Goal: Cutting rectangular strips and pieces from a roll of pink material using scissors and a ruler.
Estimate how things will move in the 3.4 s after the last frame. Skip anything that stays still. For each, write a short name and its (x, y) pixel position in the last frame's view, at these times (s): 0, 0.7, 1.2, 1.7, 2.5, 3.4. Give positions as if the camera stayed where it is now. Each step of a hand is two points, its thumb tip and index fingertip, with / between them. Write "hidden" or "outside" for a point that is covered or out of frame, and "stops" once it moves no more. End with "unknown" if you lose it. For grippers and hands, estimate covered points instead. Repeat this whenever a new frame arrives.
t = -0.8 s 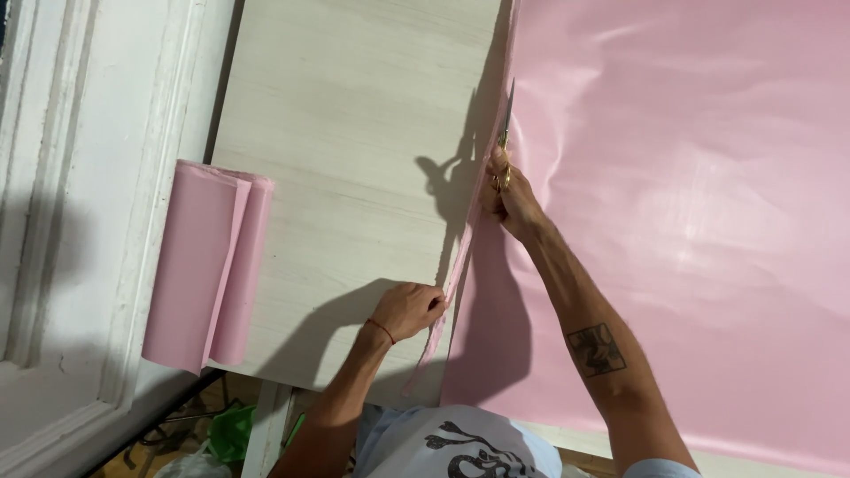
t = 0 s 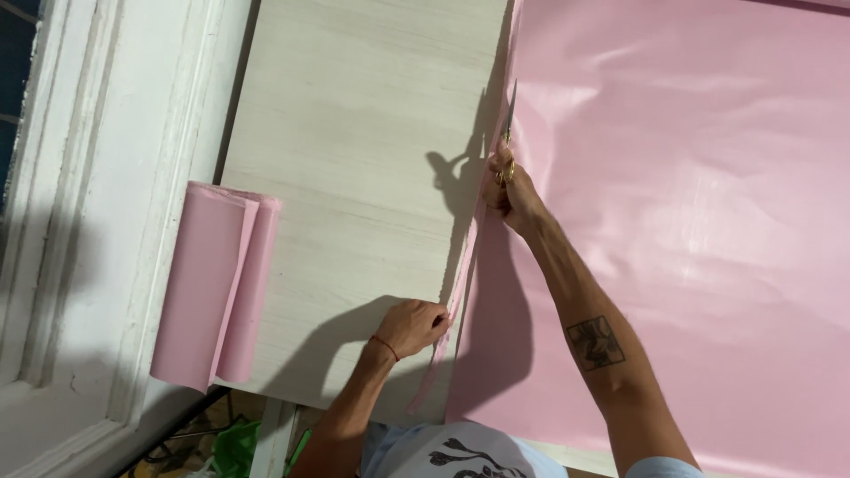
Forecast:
gold-handled scissors: (507, 141) (508, 126) (510, 123) (514, 115) (520, 98) (539, 81)
left hand: (449, 320)/(435, 331) (445, 326)/(430, 337) (446, 332)/(427, 344) (444, 337)/(428, 345) (441, 343)/(430, 347) (433, 349)/(419, 354)
right hand: (508, 142)/(501, 172) (511, 129)/(502, 161) (512, 123)/(505, 154) (520, 113)/(509, 144) (527, 95)/(515, 129) (559, 69)/(546, 109)

